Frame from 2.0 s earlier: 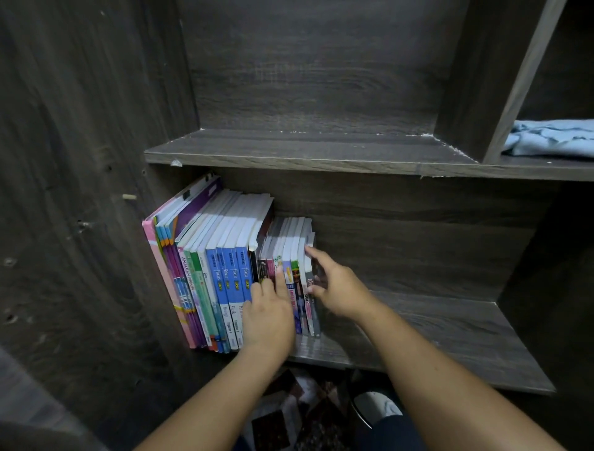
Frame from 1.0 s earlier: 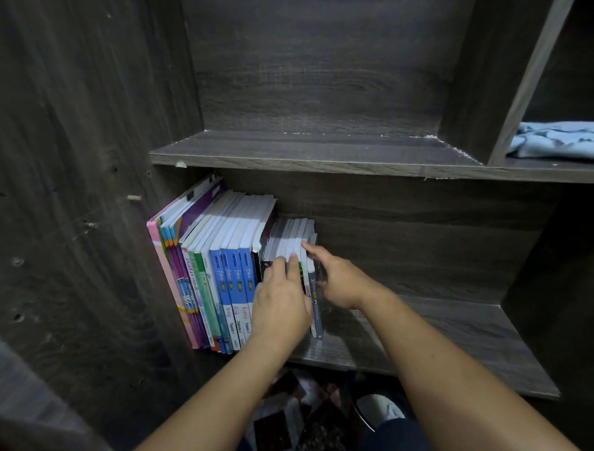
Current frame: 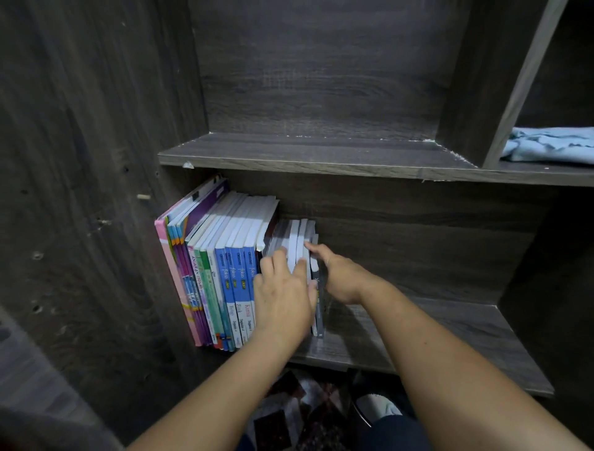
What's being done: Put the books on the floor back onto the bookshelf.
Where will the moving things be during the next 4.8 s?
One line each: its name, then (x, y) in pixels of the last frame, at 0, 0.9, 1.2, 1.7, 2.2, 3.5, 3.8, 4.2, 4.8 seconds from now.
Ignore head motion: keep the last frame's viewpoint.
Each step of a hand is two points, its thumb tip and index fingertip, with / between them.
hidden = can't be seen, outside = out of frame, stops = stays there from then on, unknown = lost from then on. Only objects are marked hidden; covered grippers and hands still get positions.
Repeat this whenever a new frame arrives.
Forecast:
small book with green and dark spine: (301, 251) (277, 314) (250, 347) (258, 303) (279, 265) (274, 238) stops
small book with blue spine: (292, 249) (292, 249) (292, 249) (314, 305) (315, 304) (297, 272) (298, 273) (261, 338) (253, 347)
small white book with pink label: (308, 265) (308, 265) (308, 265) (321, 317) (327, 314) (297, 295) stops
thin gray book: (316, 284) (316, 284) (316, 284) (329, 315) (331, 313) (309, 300) (309, 300) (309, 300) (317, 309)
left hand: (314, 278)/(299, 256) (272, 286)/(263, 272) (245, 297)/(244, 287) (253, 269)/(252, 252) (276, 271)/(273, 235) (311, 300)/(282, 250) (294, 293)/(288, 234) (255, 301)/(273, 241) (257, 300)/(272, 241)
right hand: (330, 286)/(303, 238) (295, 265)/(297, 244) (285, 274)/(271, 250) (300, 267)/(304, 258) (310, 271)/(303, 252) (311, 275)/(306, 230) (308, 269)/(295, 240) (280, 275)/(277, 239) (298, 266)/(298, 238)

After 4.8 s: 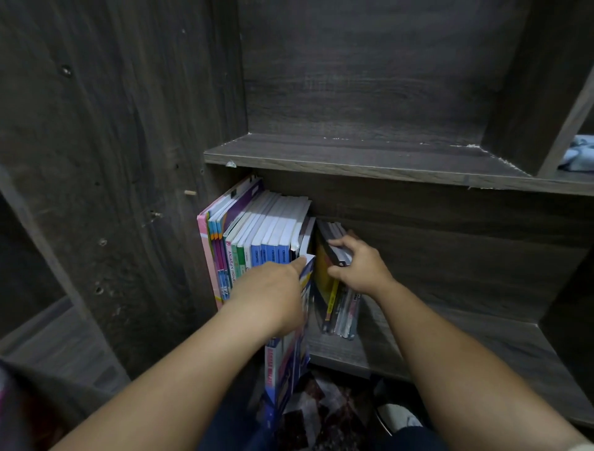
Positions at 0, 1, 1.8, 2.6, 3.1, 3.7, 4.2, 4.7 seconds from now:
small book with green and dark spine: (307, 237) (307, 237) (307, 237) (307, 237) (310, 261) (333, 271) (306, 269) (306, 269)
small book with blue spine: (288, 344) (315, 288) (318, 240) (318, 240) (313, 291) (331, 289) (314, 280) (314, 280)
small white book with pink label: (348, 296) (348, 296) (348, 296) (331, 311) (291, 331) (309, 273) (304, 250) (304, 257)
thin gray book: (355, 312) (360, 288) (347, 307) (347, 307) (347, 307) (357, 311) (343, 286) (343, 285)
left hand: (290, 298)/(306, 242) (298, 315)/(298, 261) (346, 300)/(337, 272) (321, 279)/(326, 225) (285, 282)/(301, 232) (299, 255)/(305, 211) (306, 303)/(293, 248) (302, 296)/(289, 234)
right hand: (328, 268)/(328, 240) (346, 298)/(359, 242) (356, 288)/(351, 246) (332, 286)/(331, 232) (305, 275)/(307, 246) (328, 266)/(341, 249) (329, 282)/(350, 226) (332, 297)/(347, 237)

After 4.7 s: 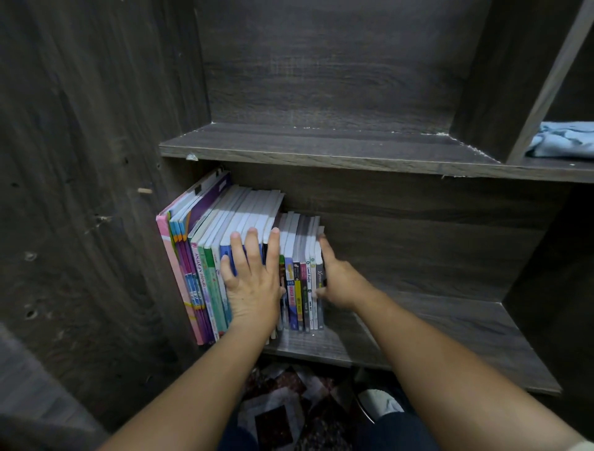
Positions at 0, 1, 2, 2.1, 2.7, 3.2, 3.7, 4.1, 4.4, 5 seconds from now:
red and black book: hidden hidden outside outside outside outside outside outside (507, 350) (379, 314)
thick purple book: hidden hidden outside outside outside outside outside outside (517, 373) (378, 351)
left hand: (280, 294)/(262, 231) (493, 388)/(486, 370) outside outside outside outside outside outside (476, 366)/(477, 330) (349, 357)/(354, 317)
right hand: (311, 293)/(322, 230) (549, 424)/(536, 403) outside outside outside outside outside outside (510, 379)/(508, 341) (396, 362)/(385, 311)

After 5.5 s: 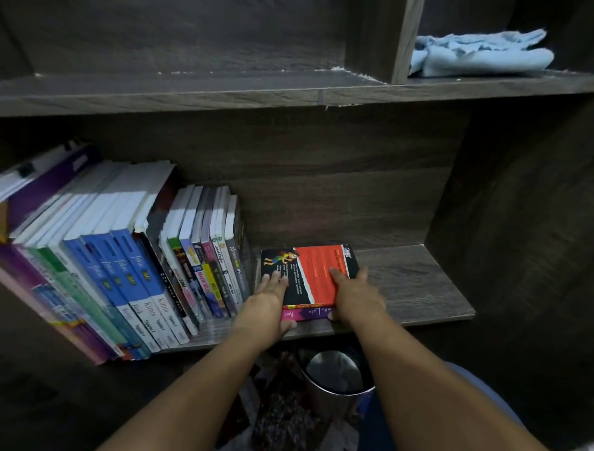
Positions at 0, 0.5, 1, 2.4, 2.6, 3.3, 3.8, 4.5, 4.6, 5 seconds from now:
red and black book: (308, 274) (284, 256) (242, 269) (238, 259) (238, 259) (238, 259) (238, 259) (229, 221) (228, 224) (222, 301)
thick purple book: (310, 312) (317, 293) (317, 293) (298, 271) (290, 264) (250, 250) (247, 248) (244, 252) stops
left hand: (297, 320)/(285, 268) (270, 311)/(262, 263) (253, 282)/(232, 219) (244, 271)/(227, 221) (245, 271)/(228, 220) (215, 298)/(190, 234) (250, 263)/(229, 227) (236, 267)/(210, 217) (240, 279)/(214, 234) (218, 283)/(217, 216)
right hand: (337, 317)/(334, 266) (301, 258)/(299, 219) (269, 300)/(246, 253) (303, 299)/(340, 267) (304, 272)/(331, 244) (261, 264)/(264, 218) (263, 256)/(254, 214) (253, 245)/(249, 217) (251, 247)/(246, 217) (253, 252)/(227, 201)

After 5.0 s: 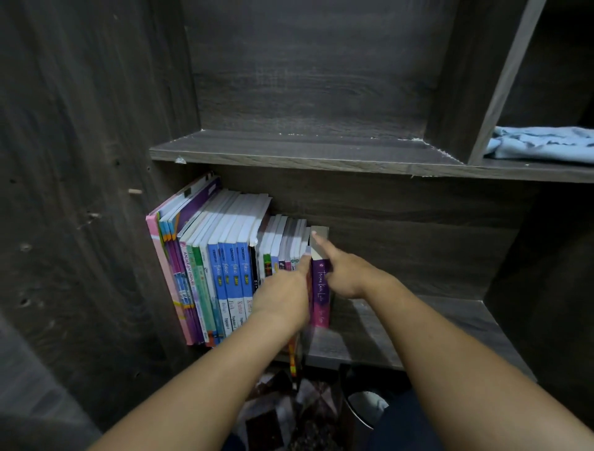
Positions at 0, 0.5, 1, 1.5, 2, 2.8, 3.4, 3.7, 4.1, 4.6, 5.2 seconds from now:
red and black book: (299, 312) (246, 353) (252, 348) (275, 332) (291, 275) stops
thick purple book: (320, 277) (320, 277) (320, 277) (320, 277) (320, 277) (325, 267) (325, 265) (326, 264) (326, 260) (344, 252) (344, 252)
thin gray book: (305, 244) (305, 244) (305, 244) (305, 244) (305, 244) (305, 244) (305, 244) (305, 244) (305, 244) (314, 250) (315, 271)
left hand: (301, 296)/(308, 243) (246, 308)/(273, 253) (255, 307)/(274, 256) (280, 296)/(295, 249) (301, 271)/(289, 229) (280, 317)/(260, 254) (297, 290)/(257, 245) (302, 299)/(263, 249) (300, 313)/(271, 272) (322, 304)/(309, 256) (322, 293)/(313, 244)
right hand: (326, 276)/(311, 232) (270, 276)/(289, 247) (288, 268)/(298, 242) (295, 269)/(304, 244) (300, 283)/(306, 244) (323, 293)/(326, 241) (313, 302)/(322, 237) (315, 298)/(335, 234) (313, 295)/(333, 235) (330, 289)/(338, 237) (347, 296)/(331, 264)

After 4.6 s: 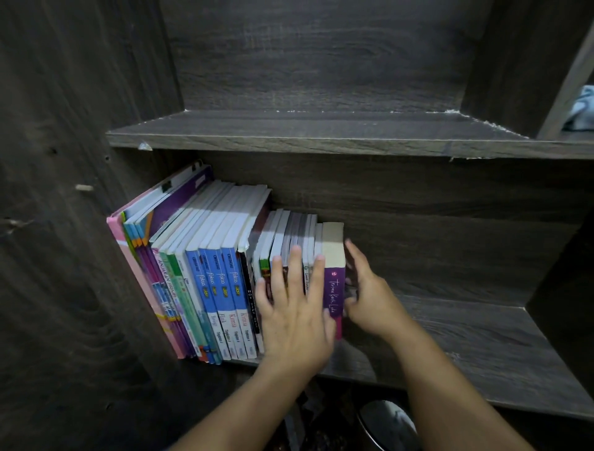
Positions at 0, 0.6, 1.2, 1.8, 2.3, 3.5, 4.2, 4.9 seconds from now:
thick purple book: (334, 279) (334, 279) (334, 279) (334, 279) (323, 281) (311, 245) stops
thin gray book: (318, 256) (317, 283) (372, 323) (341, 282) (338, 277) (316, 241) stops
left hand: (329, 317)/(313, 260) (330, 306)/(317, 248) (363, 282)/(364, 225) (305, 311)/(279, 241) (301, 310)/(254, 260) (232, 304)/(156, 266) (212, 293)/(145, 248) (294, 291)/(282, 245)
right hand: (340, 299)/(349, 236) (361, 307)/(341, 267) (409, 291)/(378, 265) (331, 320)/(343, 258) (321, 296)/(340, 231) (254, 292)/(262, 220) (260, 279)/(267, 215) (345, 309)/(340, 248)

